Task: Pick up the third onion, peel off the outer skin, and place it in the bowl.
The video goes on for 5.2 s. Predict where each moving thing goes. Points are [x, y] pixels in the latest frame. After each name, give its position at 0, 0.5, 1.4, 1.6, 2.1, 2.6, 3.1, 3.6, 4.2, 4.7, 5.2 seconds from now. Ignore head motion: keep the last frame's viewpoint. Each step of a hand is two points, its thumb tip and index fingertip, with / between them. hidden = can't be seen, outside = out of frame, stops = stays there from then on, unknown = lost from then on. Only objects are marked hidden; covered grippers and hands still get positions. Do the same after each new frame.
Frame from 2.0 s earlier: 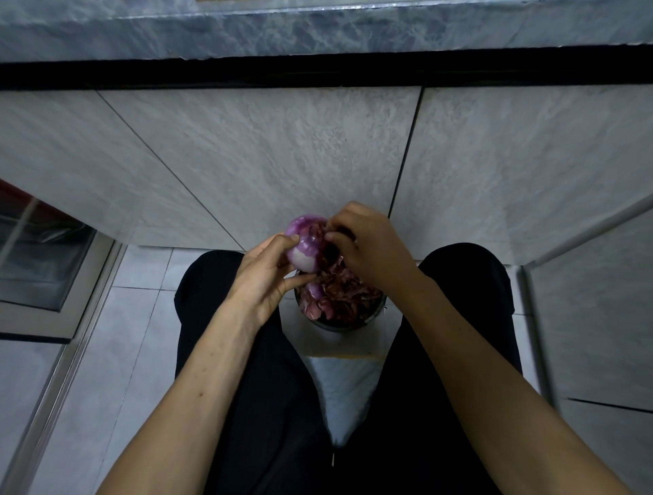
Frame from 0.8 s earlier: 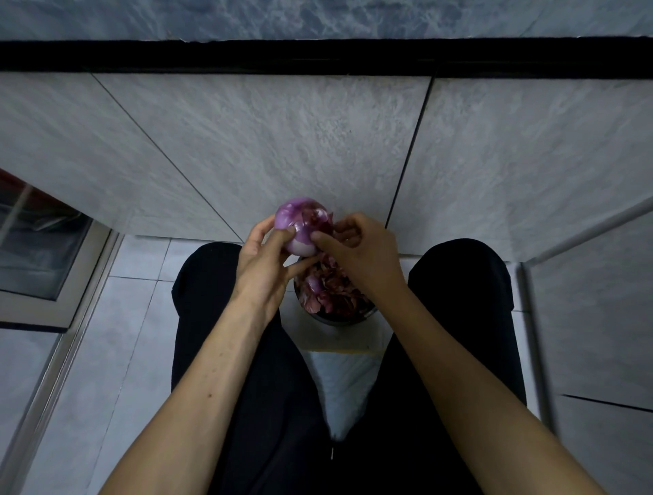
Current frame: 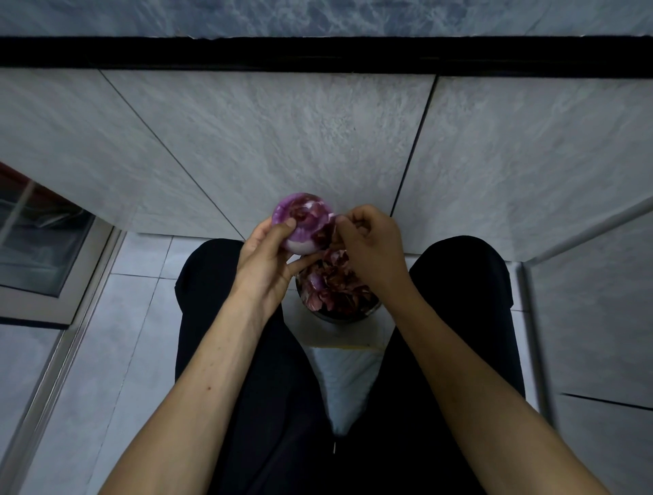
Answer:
left hand: [294, 222]/[298, 218] [297, 223]/[299, 216] [295, 223]/[293, 222] [297, 226]/[292, 226] [303, 226]/[290, 219] [305, 229]/[288, 219] [303, 230]/[288, 221] [302, 231]/[281, 221] [304, 232]/[284, 223] [295, 225]/[292, 223] [309, 236]/[291, 222]
right hand: [340, 216]/[343, 231] [330, 221]/[331, 213] [345, 242]/[359, 252] [352, 243]/[347, 251] [325, 230]/[320, 234] [325, 234]/[321, 236] [339, 235]/[330, 238] [323, 230]/[318, 235] [327, 236]/[333, 245] [338, 226]/[331, 236] [332, 233]/[332, 239]

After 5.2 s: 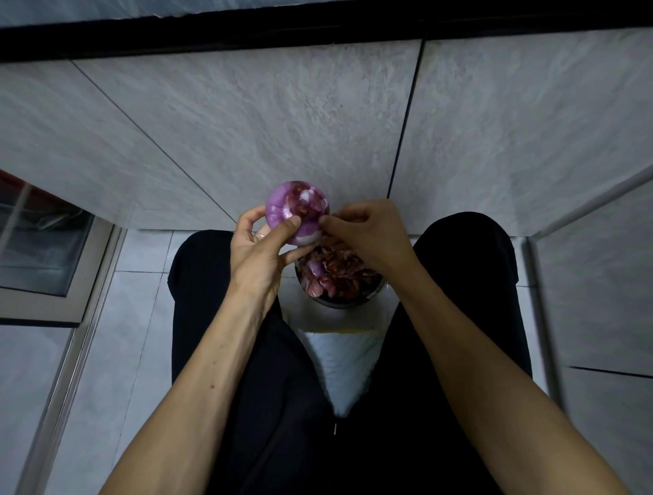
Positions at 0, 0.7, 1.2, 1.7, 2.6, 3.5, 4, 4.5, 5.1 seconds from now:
red onion: [298, 212] [295, 215] [299, 217] [298, 214] [301, 216] [294, 218] [292, 222] [285, 225] [287, 227]
left hand: [299, 221]/[280, 209] [298, 225]/[278, 212] [303, 229]/[281, 213] [296, 220]/[288, 213] [293, 218]/[303, 215] [290, 220]/[294, 219] [288, 225]/[287, 226] [279, 227]/[279, 207] [286, 217]/[290, 206]
right hand: [322, 217]/[322, 223] [321, 222]/[323, 227] [326, 227]/[323, 231] [335, 213]/[329, 225] [338, 198]/[335, 226] [335, 225]/[352, 225] [344, 223]/[350, 232] [336, 213]/[327, 213] [302, 223]/[294, 204]

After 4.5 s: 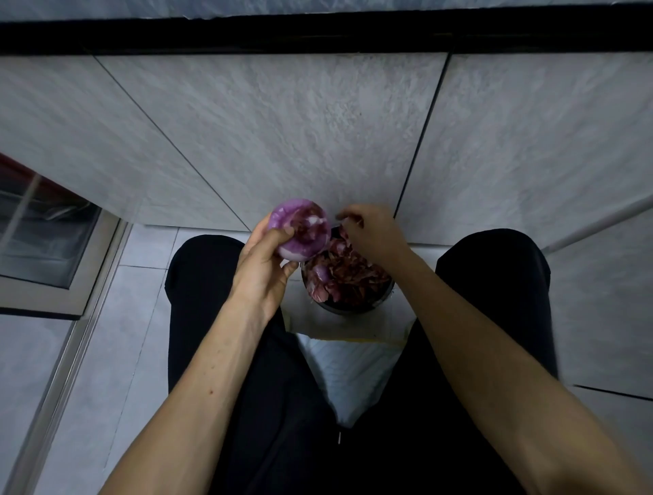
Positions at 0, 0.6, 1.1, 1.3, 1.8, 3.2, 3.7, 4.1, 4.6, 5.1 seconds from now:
red onion: [299, 230] [303, 233] [312, 245] [310, 245] [307, 244] [305, 235] [288, 220] [292, 223] [303, 225] [290, 212]
left hand: [293, 232]/[294, 212] [302, 223]/[305, 211] [313, 228]/[325, 221] [310, 226]/[322, 220] [307, 229]/[312, 221] [298, 219]/[304, 215] [273, 210]/[279, 208] [276, 215]/[284, 211] [289, 220]/[296, 208] [263, 201]/[277, 201]
right hand: [348, 220]/[339, 219] [318, 230]/[310, 210] [332, 243]/[321, 236] [328, 244]/[321, 240] [327, 240]/[324, 232] [335, 209]/[332, 212] [359, 195]/[356, 201] [371, 237]/[374, 244] [368, 236]/[358, 235] [301, 221]/[301, 191]

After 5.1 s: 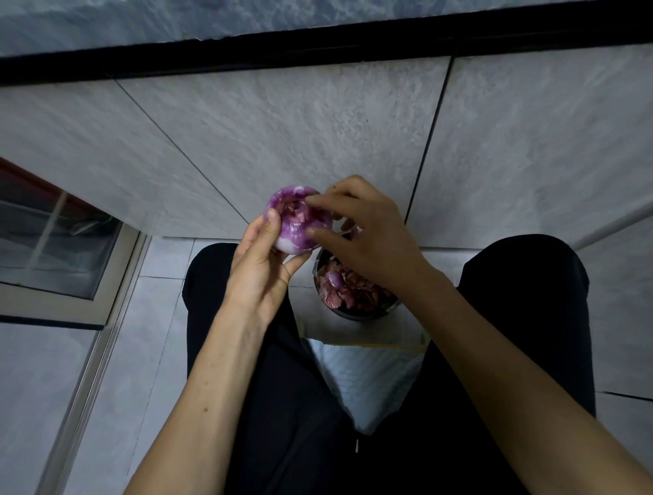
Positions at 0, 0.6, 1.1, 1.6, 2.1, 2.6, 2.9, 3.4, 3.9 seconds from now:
red onion: [299, 218] [298, 227] [299, 229] [308, 232] [312, 234] [319, 238] [305, 237] [311, 241] [313, 245]
left hand: [273, 209]/[287, 209] [273, 221]/[297, 218] [275, 225]/[292, 221] [296, 231]/[298, 227] [310, 236]/[297, 225] [307, 235]/[310, 234] [291, 233]/[304, 233] [298, 235]/[305, 234] [301, 235]/[307, 228]
right hand: [310, 227]/[310, 198] [356, 188]/[350, 201] [373, 234]/[377, 252] [326, 226]/[338, 230] [341, 228]/[340, 235] [355, 232]/[352, 246] [379, 215]/[375, 219] [373, 238]/[388, 250] [336, 229]/[330, 212]

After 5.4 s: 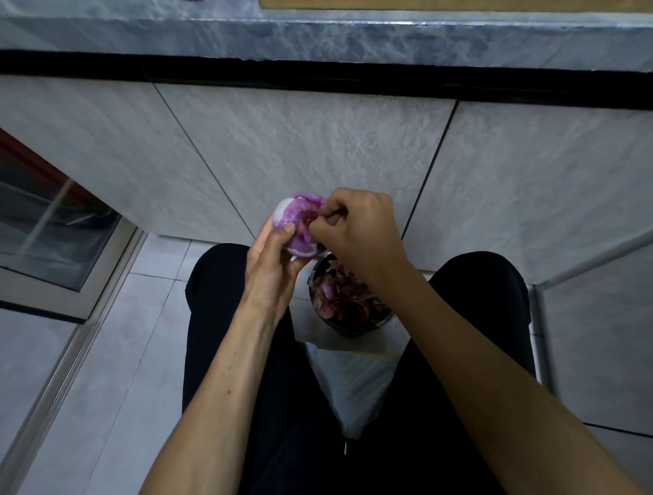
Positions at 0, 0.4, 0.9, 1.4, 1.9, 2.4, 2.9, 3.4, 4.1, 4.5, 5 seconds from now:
red onion: [301, 225] [301, 225] [316, 247] [325, 263] [328, 269] [328, 277] [324, 256] [326, 252] [316, 241] [320, 243] [327, 248]
left hand: [295, 227]/[303, 212] [298, 227]/[303, 213] [312, 242]/[326, 228] [323, 253]/[333, 248] [326, 254]/[337, 247] [326, 261]/[336, 261] [322, 253]/[335, 241] [320, 246]/[332, 239] [309, 239]/[315, 233] [312, 242]/[319, 238] [319, 246]/[332, 234]
right hand: [322, 221]/[324, 221] [325, 225]/[318, 214] [333, 242]/[336, 246] [341, 253]/[343, 257] [344, 254]/[342, 261] [339, 263]/[343, 259] [341, 242]/[345, 241] [357, 226]/[356, 232] [375, 249]/[383, 256] [369, 248]/[369, 255] [340, 250]/[338, 234]

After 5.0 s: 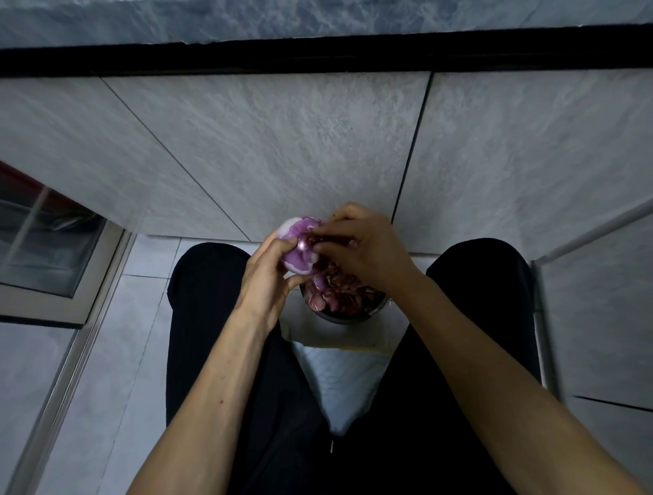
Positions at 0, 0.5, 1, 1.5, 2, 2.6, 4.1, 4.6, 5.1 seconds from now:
red onion: [303, 244] [304, 246] [305, 243] [306, 239] [303, 233] [311, 238] [304, 231] [313, 236] [316, 250]
left hand: [295, 243]/[308, 229] [300, 245]/[310, 225] [308, 243]/[300, 220] [306, 243]/[302, 221] [303, 243]/[293, 217] [309, 251]/[298, 221] [295, 227]/[301, 231] [303, 225]/[310, 229] [310, 229]/[318, 233]
right hand: [317, 246]/[314, 228] [324, 248]/[321, 238] [326, 247]/[328, 250] [334, 239]/[331, 243] [328, 233]/[329, 234] [337, 234]/[341, 241] [345, 227]/[341, 234] [321, 227]/[322, 220] [324, 238]/[330, 241]

